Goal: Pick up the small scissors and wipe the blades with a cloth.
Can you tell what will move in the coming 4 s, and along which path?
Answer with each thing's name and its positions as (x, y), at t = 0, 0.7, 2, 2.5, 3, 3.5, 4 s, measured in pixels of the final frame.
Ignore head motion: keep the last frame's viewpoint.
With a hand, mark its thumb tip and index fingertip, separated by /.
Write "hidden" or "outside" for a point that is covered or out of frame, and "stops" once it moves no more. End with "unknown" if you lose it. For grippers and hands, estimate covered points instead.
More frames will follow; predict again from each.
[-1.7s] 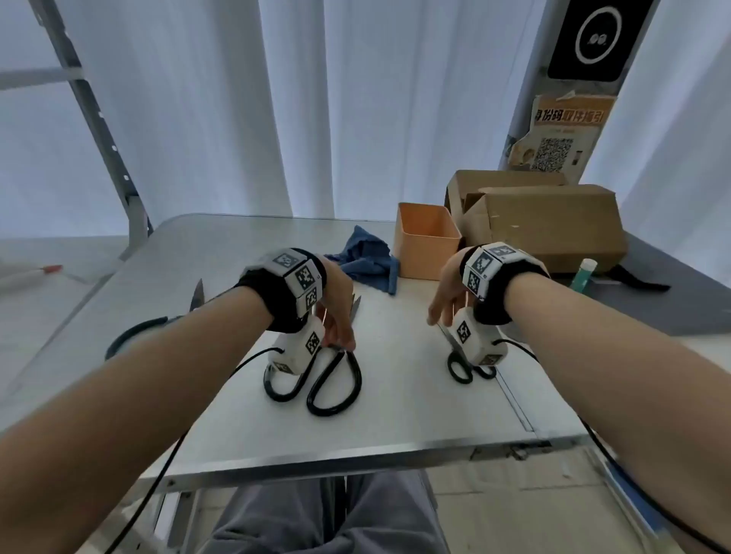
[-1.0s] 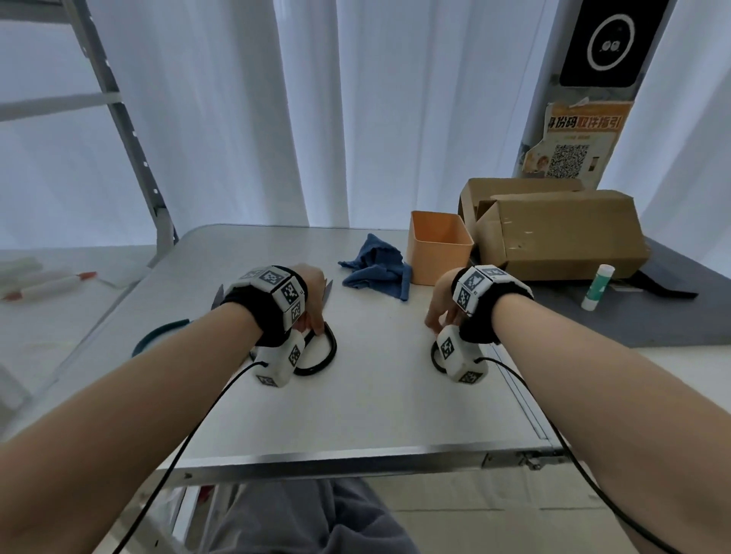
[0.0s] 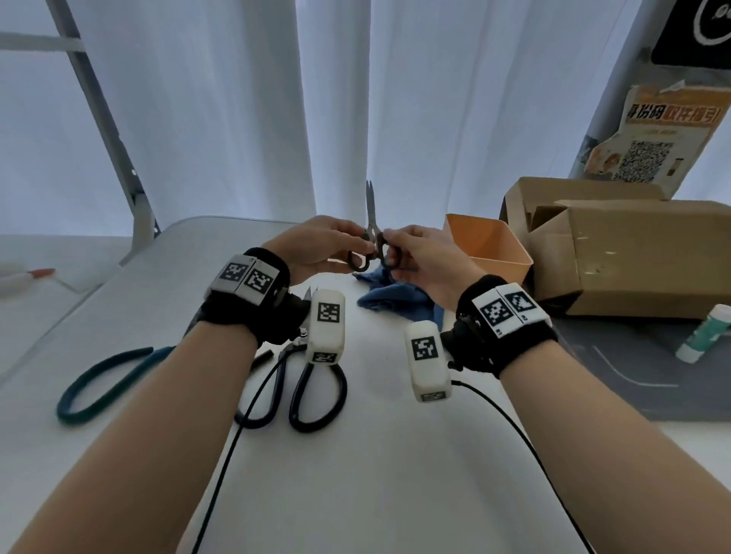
small black-handled scissors: (372, 234) (338, 204) (339, 177) (347, 171) (349, 177) (354, 160) (344, 151)
blue cloth: (396, 294) (384, 292) (337, 236) (336, 232) (336, 232) (346, 231) (368, 231)
left hand: (373, 250)/(375, 246) (343, 213)/(341, 221) (345, 189)/(336, 198) (359, 188)/(348, 195) (367, 197)/(355, 202) (360, 164)/(348, 172) (349, 157)/(335, 166)
right hand: (384, 232)/(388, 240) (365, 273)/(361, 267) (360, 185)/(365, 181) (357, 174)/(363, 163) (356, 182)/(366, 167) (370, 168)/(364, 162) (402, 150)/(406, 163)

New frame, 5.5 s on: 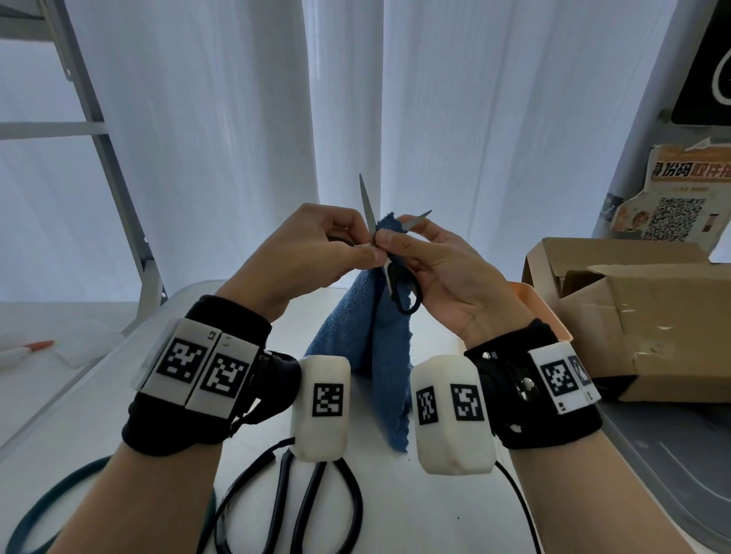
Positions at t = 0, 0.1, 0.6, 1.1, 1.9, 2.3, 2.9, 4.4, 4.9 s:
small black-handled scissors: (375, 239) (374, 238) (367, 236) (366, 238) (365, 239) (362, 236) (360, 234) stops
left hand: (381, 256)/(364, 261) (381, 254)/(363, 260) (374, 255)/(357, 254) (372, 255)/(358, 256) (369, 254)/(353, 255) (366, 251)/(352, 253) (366, 249)/(349, 251) (367, 250)/(350, 254) (358, 249)/(342, 252)
right hand: (382, 236)/(390, 216) (382, 237)/(387, 214) (379, 240)/(386, 214) (374, 238)/(382, 211) (377, 237)/(383, 214) (381, 234)/(384, 211) (383, 228)/(393, 207) (393, 217)/(410, 204) (387, 222)/(405, 206)

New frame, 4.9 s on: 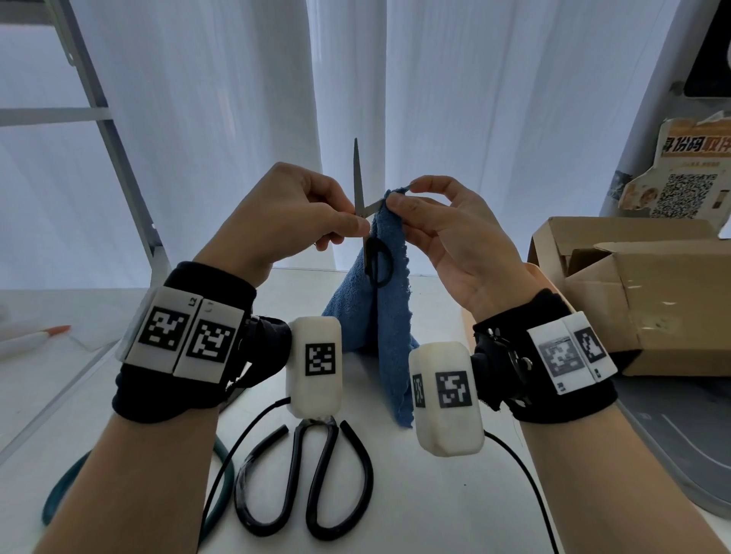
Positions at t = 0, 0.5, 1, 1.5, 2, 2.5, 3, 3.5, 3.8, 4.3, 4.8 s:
small black-handled scissors: (362, 212) (353, 208) (348, 233) (355, 241) (361, 248) (365, 250) (363, 249) (363, 249) (344, 239) (348, 245) (358, 249)
blue cloth: (377, 306) (381, 299) (395, 300) (391, 320) (392, 325) (392, 326) (392, 326) (393, 327) (397, 318) (386, 324) (384, 334)
left hand: (365, 228)/(350, 231) (357, 222)/(344, 223) (352, 244)/(345, 240) (355, 254)/(351, 247) (361, 260)/(358, 254) (365, 264)/(361, 257) (361, 262)/(360, 257) (364, 262)/(359, 256) (349, 249)/(341, 245) (358, 246)/(344, 250) (364, 257)/(353, 256)
right hand: (394, 200)/(411, 184) (412, 187)/(427, 176) (412, 200)/(393, 181) (363, 248)/(371, 219) (362, 258)/(364, 226) (379, 262)/(370, 236) (366, 263)/(374, 235) (381, 258)/(368, 234) (437, 203)/(426, 196) (379, 235)/(362, 234) (368, 253)/(366, 249)

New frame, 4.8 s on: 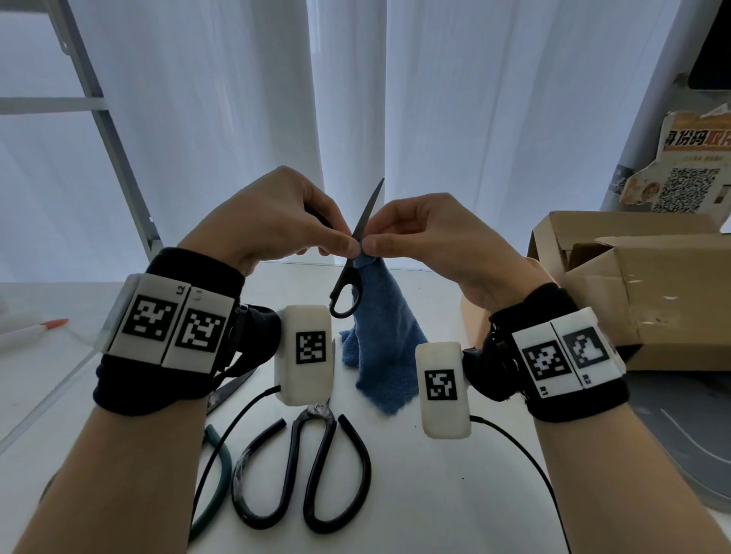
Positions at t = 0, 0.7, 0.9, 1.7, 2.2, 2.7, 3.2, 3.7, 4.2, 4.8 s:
small black-handled scissors: (356, 241) (356, 243) (357, 243) (354, 242) (352, 240) (357, 240) (355, 240) (352, 237) (352, 240) (332, 227)
left hand: (363, 249)/(352, 249) (360, 253)/(352, 247) (361, 256)/(353, 250) (362, 253)/(352, 247) (359, 250)/(351, 244) (361, 251)/(353, 245) (362, 251)/(353, 245) (359, 249)/(348, 244) (359, 250)/(351, 245) (338, 232)/(327, 229)
right hand: (366, 246)/(365, 241) (365, 243)/(367, 254) (370, 249)/(367, 252) (368, 246)/(367, 250) (369, 243)/(367, 245) (364, 246)/(365, 244) (367, 245)/(366, 244) (364, 244)/(365, 242) (376, 249)/(364, 239) (413, 200)/(401, 195)

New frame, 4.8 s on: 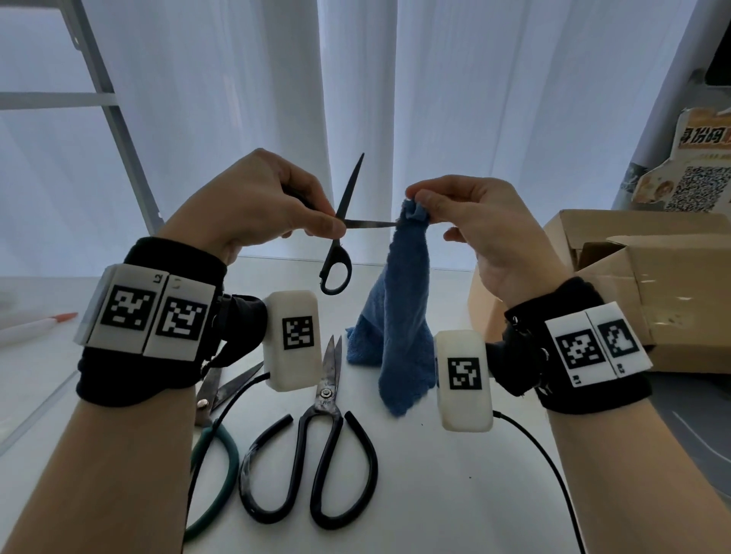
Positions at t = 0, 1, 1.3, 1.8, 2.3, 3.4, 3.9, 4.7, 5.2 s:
small black-handled scissors: (342, 223) (336, 214) (338, 214) (341, 219) (347, 239) (353, 240) (351, 235) (353, 232) (368, 224)
blue cloth: (396, 313) (388, 352) (387, 337) (383, 342) (383, 286) (361, 329) (359, 327) (360, 327) (366, 320)
left hand: (347, 228)/(336, 225) (343, 211)/(328, 215) (346, 215)/(332, 216) (349, 221)/(335, 224) (358, 244)/(341, 245) (355, 232)/(350, 236) (354, 214)/(340, 228) (360, 211)/(348, 222) (371, 223)/(363, 225)
right hand: (423, 196)/(410, 191) (363, 353)/(353, 365) (370, 315)/(373, 312) (364, 363)/(360, 362) (413, 208)/(423, 190) (364, 244)/(364, 251) (363, 244)/(357, 251) (371, 241)/(379, 247) (387, 236)/(382, 206)

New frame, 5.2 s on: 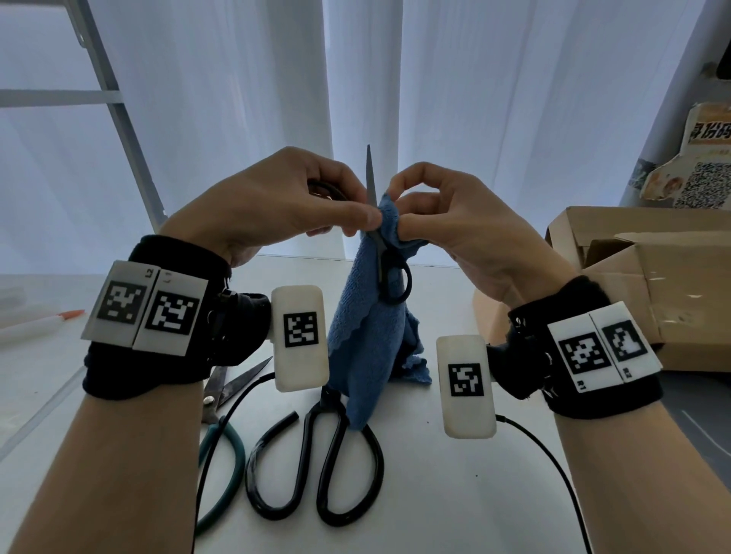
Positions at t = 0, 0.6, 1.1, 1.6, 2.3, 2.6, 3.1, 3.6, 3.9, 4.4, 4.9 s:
small black-handled scissors: (375, 220) (374, 227) (368, 239) (369, 240) (370, 234) (366, 235) (364, 233) (366, 234) (359, 233) (359, 237) (353, 236)
blue cloth: (372, 318) (375, 324) (375, 329) (375, 329) (382, 327) (381, 328) (383, 327) (383, 326) (384, 322) (400, 325) (401, 325)
left hand: (378, 219)/(369, 222) (371, 231)/(367, 229) (367, 236)/(363, 236) (368, 238)/(364, 237) (369, 232)/(363, 232) (366, 231)/(362, 232) (362, 226)/(357, 227) (365, 228)/(361, 228) (354, 229)/(351, 231) stops
right hand: (393, 232)/(388, 202) (390, 238)/(383, 211) (386, 245)/(376, 225) (383, 243)/(376, 223) (399, 244)/(387, 220) (403, 244)/(388, 221) (400, 240)/(393, 219) (399, 239)/(393, 222) (416, 228)/(388, 218) (388, 248)/(377, 235) (392, 251)/(376, 235)

